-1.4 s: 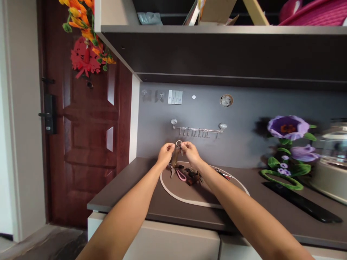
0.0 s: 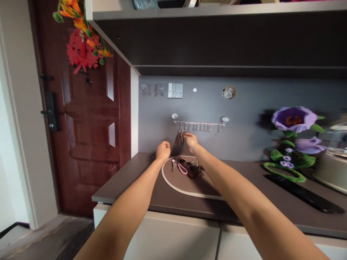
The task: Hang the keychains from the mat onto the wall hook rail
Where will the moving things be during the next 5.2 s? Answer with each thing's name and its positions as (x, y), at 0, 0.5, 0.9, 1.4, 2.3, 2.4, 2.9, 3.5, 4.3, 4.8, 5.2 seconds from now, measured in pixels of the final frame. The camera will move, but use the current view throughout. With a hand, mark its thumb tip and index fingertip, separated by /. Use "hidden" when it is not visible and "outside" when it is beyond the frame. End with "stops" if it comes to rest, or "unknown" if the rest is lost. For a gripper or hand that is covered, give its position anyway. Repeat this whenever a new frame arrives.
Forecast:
keychain with pink loop: (181, 168) (181, 168) (181, 168) (180, 167) (180, 154) (181, 155) (183, 158) (187, 156) (188, 143) (186, 138) (186, 139)
left hand: (168, 146)/(170, 145) (172, 155)/(174, 156) (173, 161)/(176, 161) (173, 158)/(174, 159) (176, 144)/(176, 146) (176, 144)/(177, 145) (177, 145)/(177, 144) (177, 148)/(177, 143) (179, 152)/(180, 154) (178, 152)/(179, 155) (176, 152)/(177, 155)
right hand: (184, 137)/(183, 134) (183, 155)/(181, 152) (182, 160)/(179, 160) (181, 160)/(179, 162) (182, 150)/(181, 150) (182, 149)/(181, 150) (182, 149)/(182, 150) (186, 144)/(186, 146) (189, 132)/(188, 136) (188, 126)/(186, 130) (188, 130)/(186, 133)

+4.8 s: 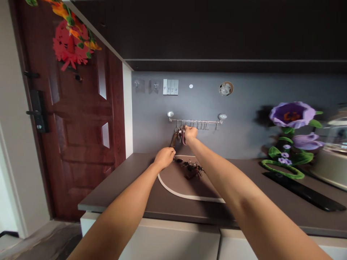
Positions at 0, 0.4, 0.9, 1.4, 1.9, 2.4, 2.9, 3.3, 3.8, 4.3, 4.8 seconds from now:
small key on ring: hidden hidden (173, 158) (173, 158) (173, 158) (173, 160) (170, 162) (175, 156) (176, 154) (181, 150) (188, 140)
left hand: (175, 152)/(175, 155) (173, 151)/(174, 154) (171, 151)/(172, 154) (170, 154)/(173, 153) (170, 158)/(174, 158) (169, 159)/(170, 161) (173, 158)/(173, 160) (175, 151)/(176, 153) (176, 149)/(178, 148) (177, 149)/(178, 149) (179, 154)/(177, 158)
right hand: (185, 124)/(182, 129) (184, 129)/(183, 131) (186, 136)/(185, 133) (184, 155)/(181, 153) (182, 160)/(180, 161) (182, 161)/(180, 162) (179, 161)/(178, 161) (178, 156)/(176, 155) (179, 151)/(179, 153) (183, 146)/(183, 148) (190, 135)/(188, 135)

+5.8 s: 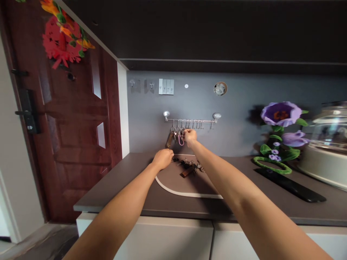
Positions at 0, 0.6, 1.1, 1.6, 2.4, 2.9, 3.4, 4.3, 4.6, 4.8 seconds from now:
black-headed keys on ring: (176, 160) (176, 160) (176, 160) (176, 160) (173, 158) (174, 156) (177, 157) (182, 153) (183, 150) (186, 138)
left hand: (173, 154)/(172, 157) (173, 156)/(172, 157) (175, 161)/(174, 159) (175, 162)/(174, 162) (171, 157)/(169, 160) (173, 151)/(171, 155) (172, 149)/(173, 151) (178, 156)/(177, 160) (178, 157)/(177, 163) (178, 157)/(177, 164)

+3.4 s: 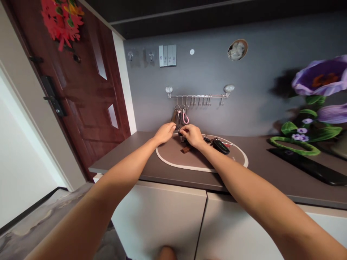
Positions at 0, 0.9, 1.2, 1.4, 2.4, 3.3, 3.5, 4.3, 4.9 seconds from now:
black-headed keys on ring: (181, 135) (185, 131) (187, 127) (191, 115) (192, 113) stops
left hand: (175, 126)/(176, 129) (180, 133)/(180, 138) (181, 134)/(180, 141) (181, 135)/(179, 141) (180, 135)/(179, 141) (181, 139)/(183, 138) (183, 139)/(185, 140) unknown
right hand: (181, 131)/(180, 132) (187, 125)/(187, 128) (189, 122)/(188, 125) (193, 110)/(191, 113) (194, 106)/(192, 108) (196, 127)/(194, 126) (196, 132)/(193, 131) (194, 135)/(190, 133) (193, 135)/(189, 134)

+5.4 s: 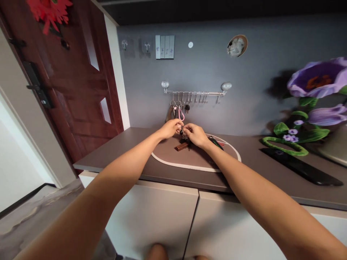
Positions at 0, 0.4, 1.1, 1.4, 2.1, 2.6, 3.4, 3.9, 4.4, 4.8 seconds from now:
pair of black-headed keys: (182, 132) (183, 133) (188, 123) (193, 116) (192, 108) (192, 111) (191, 107) stops
left hand: (180, 126)/(184, 127) (181, 124)/(184, 125) (181, 124)/(184, 124) (182, 127)/(182, 131) (182, 130)/(181, 134) (181, 130)/(181, 134) (182, 131)/(184, 132) (179, 135)/(186, 137) (177, 137)/(181, 138) (174, 136)/(174, 138)
right hand: (184, 130)/(183, 130) (185, 128)/(183, 129) (191, 122)/(190, 124) (197, 111)/(195, 114) (195, 101)/(193, 102) (194, 105)/(192, 106) (198, 118)/(195, 118) (194, 130)/(191, 129) (193, 132)/(189, 132) (192, 133)/(188, 132)

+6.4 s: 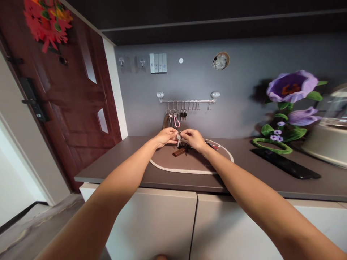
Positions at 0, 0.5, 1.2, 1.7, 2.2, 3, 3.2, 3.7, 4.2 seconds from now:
silver keys on ring: (179, 139) (185, 133) (190, 113) (191, 115) (189, 117) stops
left hand: (179, 133)/(177, 133) (179, 135)/(179, 136) (181, 139)/(180, 143) (181, 139)/(180, 144) (180, 139)/(179, 144) (183, 144)/(184, 143) (183, 145)/(185, 145) (181, 142)/(182, 144) (177, 134)/(177, 135)
right hand: (181, 134)/(181, 135) (187, 128)/(187, 130) (194, 108)/(192, 109) (193, 110)/(191, 110) unknown

